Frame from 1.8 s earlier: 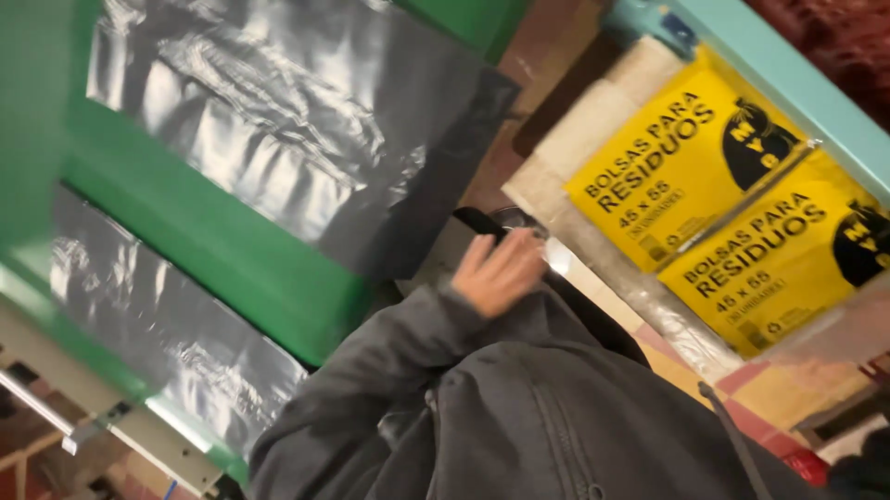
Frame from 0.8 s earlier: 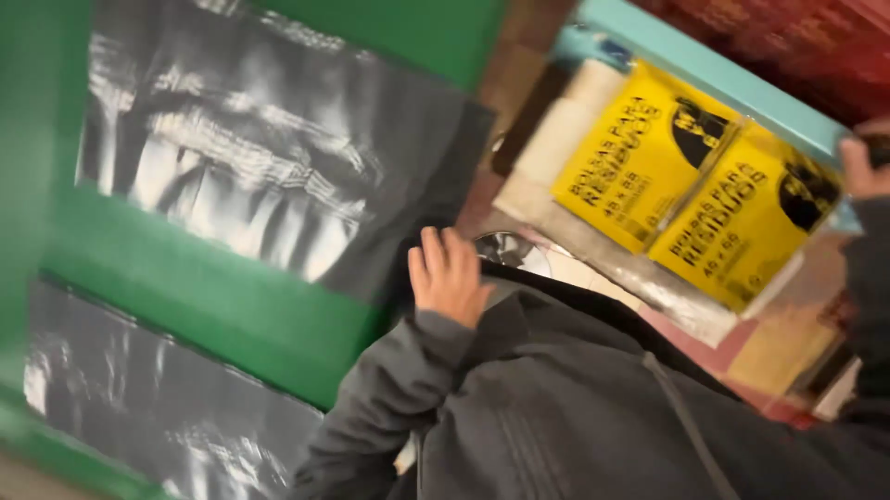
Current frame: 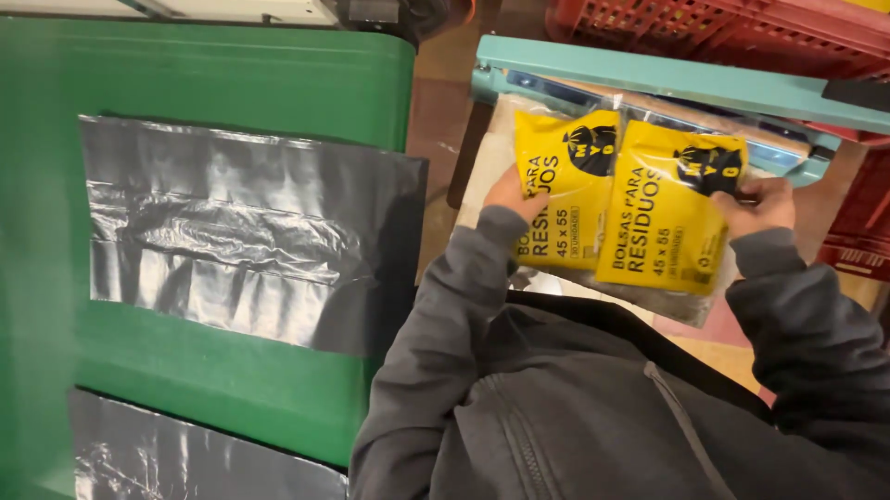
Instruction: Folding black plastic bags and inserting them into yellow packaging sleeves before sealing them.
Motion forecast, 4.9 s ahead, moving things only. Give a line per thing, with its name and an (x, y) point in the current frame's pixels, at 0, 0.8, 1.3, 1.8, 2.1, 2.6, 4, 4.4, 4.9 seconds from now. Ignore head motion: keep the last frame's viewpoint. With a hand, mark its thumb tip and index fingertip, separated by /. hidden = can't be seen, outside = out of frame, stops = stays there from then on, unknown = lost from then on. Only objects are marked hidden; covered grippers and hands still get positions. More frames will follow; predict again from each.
filled yellow bag pack: (566, 187) (500, 177) hidden hidden hidden hidden hidden hidden hidden
filled yellow bag pack: (670, 208) (568, 202) hidden hidden hidden hidden hidden hidden hidden
stack of black plastic bags: (250, 233) (250, 233) (250, 233) (239, 244) (225, 254) (242, 259) (234, 285) (285, 300) (350, 269)
left hand: (547, 194)/(535, 169) (520, 236)/(506, 193) (390, 313)/(376, 275) (369, 303)/(366, 295) (287, 308)/(270, 303) (234, 327)/(237, 332) (257, 360)/(223, 359) (324, 346)/(334, 333) (309, 306)/(310, 319)
right hand: (717, 194)/(750, 191) (593, 180)/(592, 144) unknown

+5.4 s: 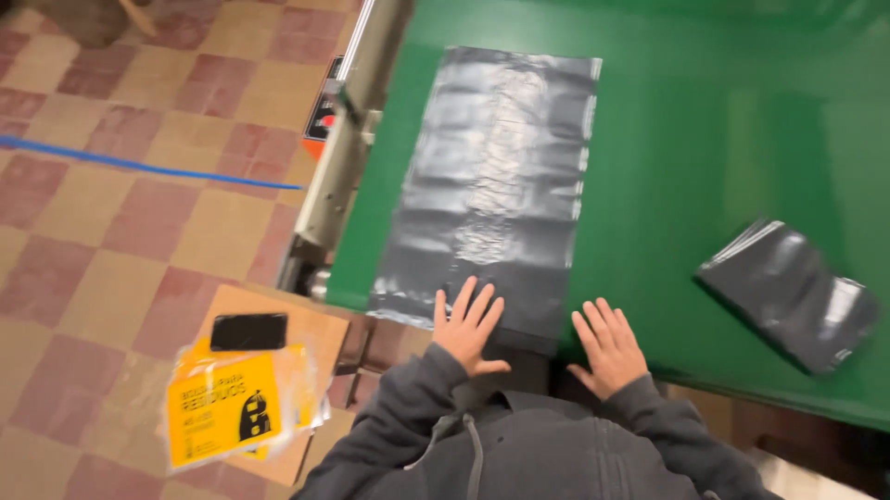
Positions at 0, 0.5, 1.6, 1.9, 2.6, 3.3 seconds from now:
stack of black plastic bags: (494, 194) (487, 211) (557, 197) (555, 203) (545, 203) (547, 181)
left hand: (508, 363)/(500, 298) (405, 335)/(407, 307) (469, 180)/(466, 173) (460, 186)/(458, 184) (460, 174)/(450, 178) (473, 210)/(474, 178)
right hand: (578, 363)/(589, 311) (543, 358)/(531, 318) (608, 135)/(635, 96) (604, 135)/(630, 97) (602, 153)/(614, 146) (559, 253)/(577, 210)

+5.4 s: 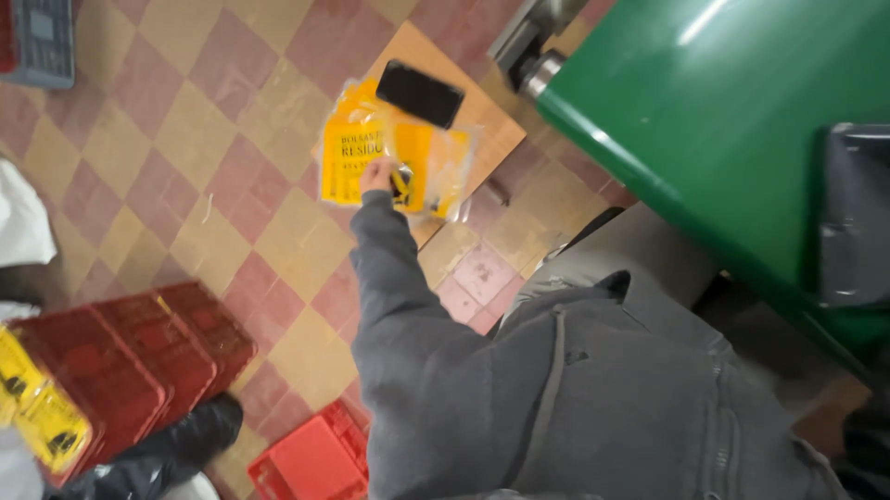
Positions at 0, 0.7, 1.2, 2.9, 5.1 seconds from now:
stack of black plastic bags: hidden (841, 294) (772, 229) outside hidden
yellow packaging sleeve: (370, 164) outside outside outside (755, 117)
yellow packaging sleeve: hidden (392, 154) (392, 154) (392, 154) (383, 85)
left hand: (394, 155)/(397, 157) (816, 166)/(821, 148) (847, 178)/(867, 148) (853, 213)/(888, 184) (372, 85)/(370, 91)

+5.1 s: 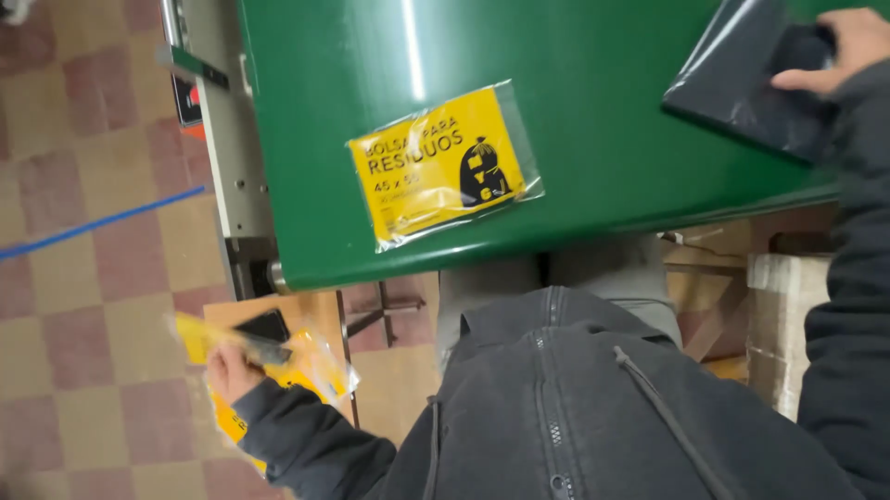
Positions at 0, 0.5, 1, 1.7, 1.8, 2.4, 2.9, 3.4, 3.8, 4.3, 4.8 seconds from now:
stack of black plastic bags: (751, 76) (778, 100) (782, 182) (692, 143) (700, 129) (688, 69) outside outside outside outside outside
yellow packaging sleeve: (229, 342) (629, 25) (635, 10) outside outside outside outside (784, 131) (818, 240) (863, 349) (869, 375)
left hand: (228, 343)/(231, 348) (663, 81)/(660, 74) (667, 82)/(660, 78) (688, 57)/(707, 39) (681, 49)/(694, 28) (588, 75)/(592, 60) outside (696, 94)/(694, 45) (711, 156)/(752, 93) (733, 276)/(760, 274) (851, 346)/outside
right hand: (780, 79)/(830, 25) (799, 125)/(851, 105) (798, 208)/(803, 167) (680, 144)/(693, 99) (681, 138)/(696, 94) (685, 64)/(709, 11) (758, 10)/outside outside (853, 209)/outside outside outside

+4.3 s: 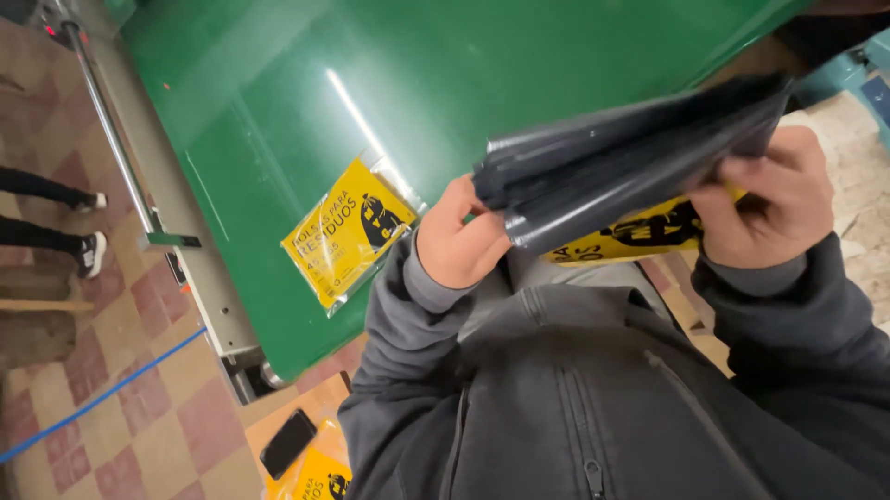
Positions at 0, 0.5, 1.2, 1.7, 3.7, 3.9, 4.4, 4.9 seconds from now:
stack of black plastic bags: (626, 160) (706, 177) (828, 210) hidden hidden hidden hidden hidden
yellow packaging sleeve: (348, 233) (348, 233) (348, 233) (348, 233) (446, 262) (456, 353) (446, 346) (511, 353)
yellow packaging sleeve: (629, 233) (879, 231) outside outside outside stops
left hand: (517, 225)/(516, 213) (586, 233)/(612, 212) (718, 185)/(734, 166) (889, 125)/(888, 85) (432, 197)/(424, 190) (430, 255)/(424, 251) (470, 315)/(463, 299) (540, 283)/(524, 289)
right hand: (701, 180)/(735, 162) (741, 202)/(757, 171) outside outside (853, 322)/(873, 328) (684, 291)/(698, 288) (532, 301)/(526, 294) (588, 324)/(565, 304)

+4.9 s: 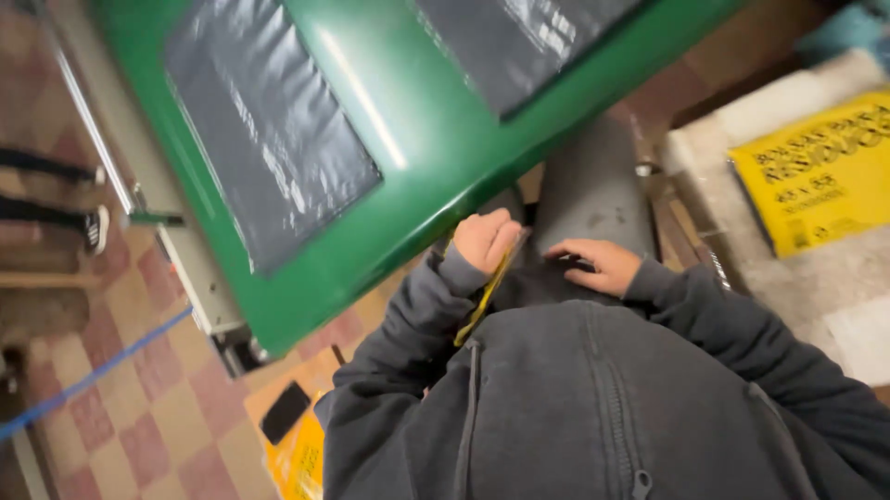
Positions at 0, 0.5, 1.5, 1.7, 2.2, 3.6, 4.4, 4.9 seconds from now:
yellow packaging sleeve: (489, 289) outside outside outside outside outside stops
left hand: (519, 230)/(506, 238) outside outside outside outside outside outside outside
right hand: (567, 277)/(546, 260) (848, 256)/outside outside outside outside outside outside outside

